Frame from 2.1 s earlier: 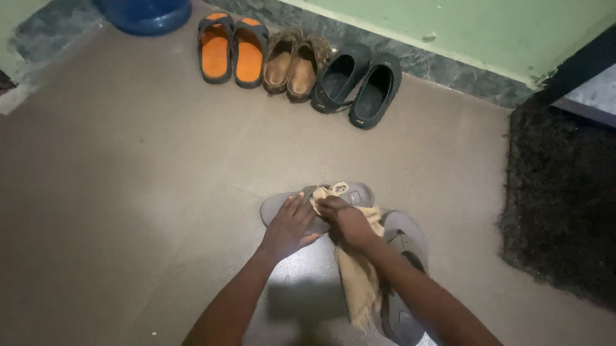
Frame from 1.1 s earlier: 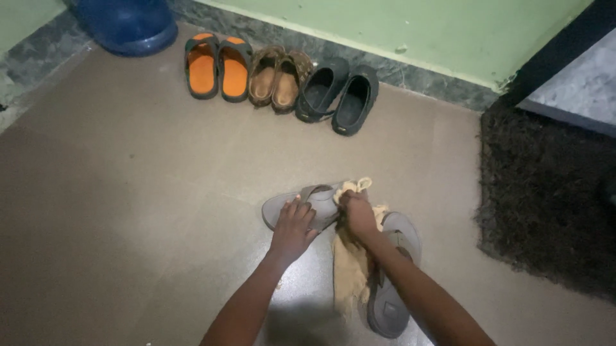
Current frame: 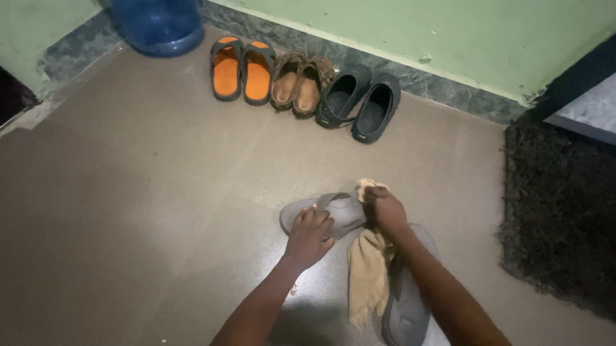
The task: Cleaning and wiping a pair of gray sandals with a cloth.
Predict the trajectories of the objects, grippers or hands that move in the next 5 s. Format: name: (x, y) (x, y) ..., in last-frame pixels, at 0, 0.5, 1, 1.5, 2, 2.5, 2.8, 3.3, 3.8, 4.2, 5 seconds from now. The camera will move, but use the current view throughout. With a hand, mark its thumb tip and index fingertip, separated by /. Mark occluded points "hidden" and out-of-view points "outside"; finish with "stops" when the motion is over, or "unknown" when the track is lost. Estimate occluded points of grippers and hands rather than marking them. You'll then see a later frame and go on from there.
gray flip-flop sandal: (327, 213) (328, 213) (322, 211) (323, 209) (325, 208) (325, 208) (329, 211) (328, 208) (325, 200) (334, 203) (321, 210)
beige cloth: (369, 261) (372, 259) (373, 246) (358, 261) (364, 250) (367, 253) (366, 257) (363, 262) (357, 284) (360, 285) (361, 273)
left hand: (333, 239)/(331, 218) (327, 231)/(320, 204) (314, 231)/(306, 207) (315, 228)/(306, 209) (313, 229)/(305, 208) (316, 231)/(310, 205) (324, 233)/(311, 205) (308, 251)/(332, 224) (305, 243)/(307, 214) (309, 237)/(313, 230) (299, 241)/(302, 221)
right hand: (370, 208)/(368, 195) (392, 197)/(386, 188) (338, 246)/(332, 229) (322, 271)/(315, 249) (330, 264)/(318, 246) (333, 251)/(323, 228) (333, 259)/(324, 250) (405, 208)/(399, 212) (349, 225)/(339, 214) (320, 250)/(310, 227) (352, 193)/(341, 173)

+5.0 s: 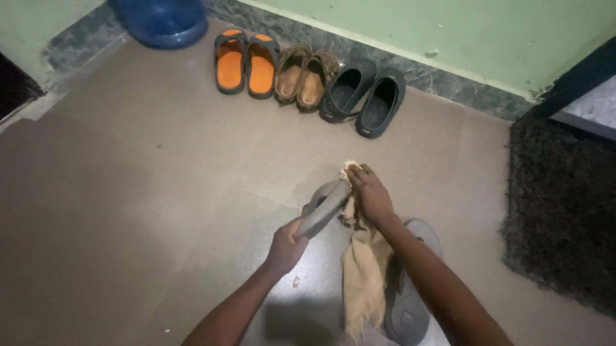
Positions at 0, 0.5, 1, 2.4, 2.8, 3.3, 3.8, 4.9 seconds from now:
gray flip-flop sandal: (325, 207) (333, 204) (342, 197) (338, 213) (343, 205) (349, 214) (349, 213) (357, 200)
beige cloth: (364, 269) (364, 276) (364, 284) (360, 272) (359, 278) (367, 262) (367, 261) (365, 286)
left hand: (303, 237)/(306, 217) (318, 231)/(321, 206) (322, 231)/(322, 217) (330, 252)/(338, 222) (328, 247)/(338, 216) (331, 245)/(342, 217) (333, 228)/(339, 209) (337, 228)/(339, 215)
right hand: (356, 189)/(346, 170) (356, 211)/(345, 186) (330, 234)/(318, 219) (366, 217)/(364, 199) (347, 232)/(336, 216) (385, 196)/(381, 189) (388, 195)/(389, 185) (340, 232)/(336, 211)

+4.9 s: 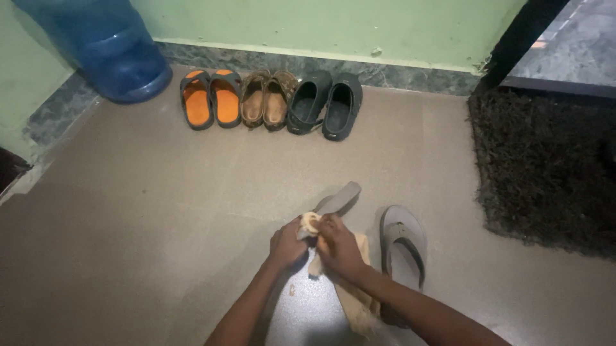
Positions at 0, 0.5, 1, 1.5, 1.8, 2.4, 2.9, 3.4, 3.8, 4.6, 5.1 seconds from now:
gray flip-flop sandal: (330, 206) (331, 209) (324, 214) (325, 214) (326, 212) (322, 215) (326, 203) (311, 199) (314, 194) (318, 180) (319, 172)
beige cloth: (352, 285) (356, 290) (355, 278) (355, 264) (356, 263) (352, 268) (349, 289) (345, 255) (342, 246) (348, 256) (345, 258)
left hand: (316, 236)/(317, 223) (319, 231)/(313, 223) (316, 232)/(314, 221) (307, 237)/(314, 214) (314, 231)/(315, 215) (310, 234)/(314, 215) (314, 232)/(308, 219) (302, 242)/(292, 209) (313, 230)/(298, 212) (343, 205)/(306, 162) (326, 195)/(302, 162)
right hand: (319, 239)/(311, 220) (316, 246)/(307, 229) (328, 221)/(325, 209) (352, 192)/(350, 182) (358, 190)/(360, 181) (344, 207)/(342, 192) (316, 237)/(305, 228) (366, 185)/(367, 165) (341, 182)/(331, 159) (334, 208)/(326, 194) (324, 192)/(320, 178)

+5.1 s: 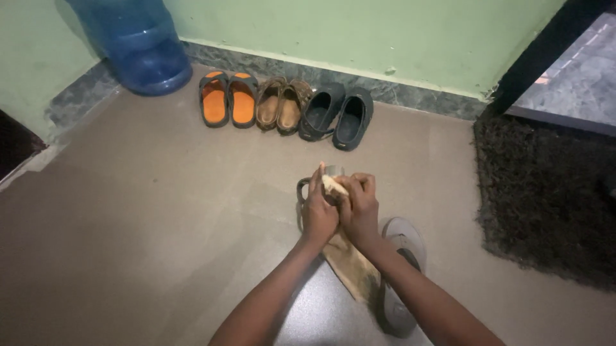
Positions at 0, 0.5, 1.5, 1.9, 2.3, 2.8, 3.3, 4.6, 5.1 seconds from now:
gray flip-flop sandal: (332, 176) (335, 194) (334, 178) (304, 187) (315, 191) (323, 206) (328, 183) (342, 209) (341, 211)
beige cloth: (350, 259) (349, 241) (347, 250) (346, 254) (343, 249) (351, 248) (357, 237) (335, 265) (353, 263)
left hand: (336, 198)/(317, 165) (345, 212)/(324, 169) (337, 206)/(327, 168) (329, 194)/(319, 163) (323, 195)/(314, 168) (338, 223)/(326, 186) (325, 203)/(314, 177) (320, 245)/(310, 231) (305, 239)/(308, 234)
right hand: (336, 195)/(334, 181) (347, 164)/(344, 161) (341, 203)/(333, 186) (330, 188)/(326, 172) (328, 172)/(328, 161) (349, 203)/(342, 202) (367, 179)/(360, 178) (331, 218)/(329, 207) (301, 248)/(299, 235)

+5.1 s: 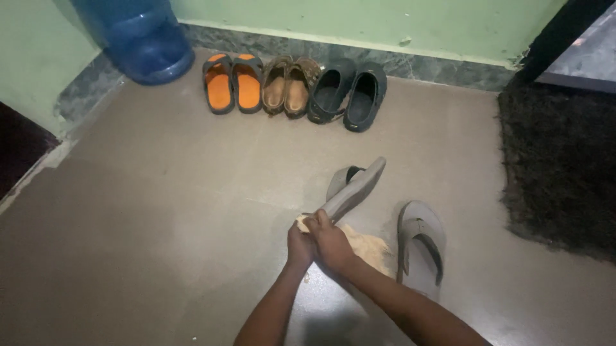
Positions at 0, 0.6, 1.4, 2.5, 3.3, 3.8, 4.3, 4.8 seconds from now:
gray flip-flop sandal: (350, 193) (353, 190) (348, 198) (351, 187) (338, 196) (337, 190) (341, 195) (337, 195)
beige cloth: (364, 248) (346, 256) (367, 233) (361, 239) (355, 236) (374, 216) (399, 195) (398, 198)
left hand: (314, 223)/(316, 218) (328, 232)/(317, 217) (333, 232)/(321, 217) (315, 226)/(313, 214) (323, 231)/(315, 215) stops
right hand: (309, 234)/(307, 220) (330, 229)/(325, 207) (397, 159)/(400, 151) (316, 224)/(311, 211) (356, 187)/(351, 182) (368, 184)/(353, 193) (392, 148)/(402, 150) (353, 191)/(356, 162)

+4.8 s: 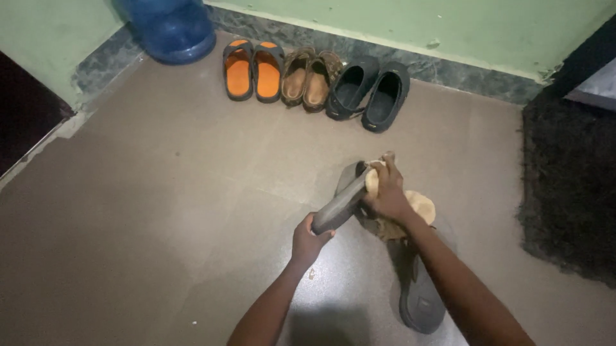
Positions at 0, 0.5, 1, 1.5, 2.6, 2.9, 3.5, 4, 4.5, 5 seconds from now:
gray flip-flop sandal: (347, 197) (350, 201) (347, 204) (358, 190) (356, 199) (367, 196) (360, 172) (370, 181) (381, 190) (339, 179)
beige cloth: (409, 206) (397, 200) (405, 207) (377, 227) (388, 202) (402, 200) (386, 166) (387, 220) (396, 223) (368, 225)
left hand: (333, 232)/(324, 217) (334, 235)/(325, 219) (332, 234)/(323, 217) (329, 234)/(325, 220) (338, 235)/(330, 216) (340, 233)/(337, 206) (376, 189)/(354, 140) (370, 189)/(359, 172) (391, 201)/(380, 174) (338, 149)/(334, 151)
right hand: (364, 194)/(369, 165) (383, 158)/(398, 146) (364, 178)/(383, 160) (323, 220)/(330, 203) (386, 163)/(401, 152) (403, 161)/(416, 156) (381, 165)/(393, 142) (349, 178)/(361, 156) (387, 162)/(384, 165) (371, 162)/(361, 167)

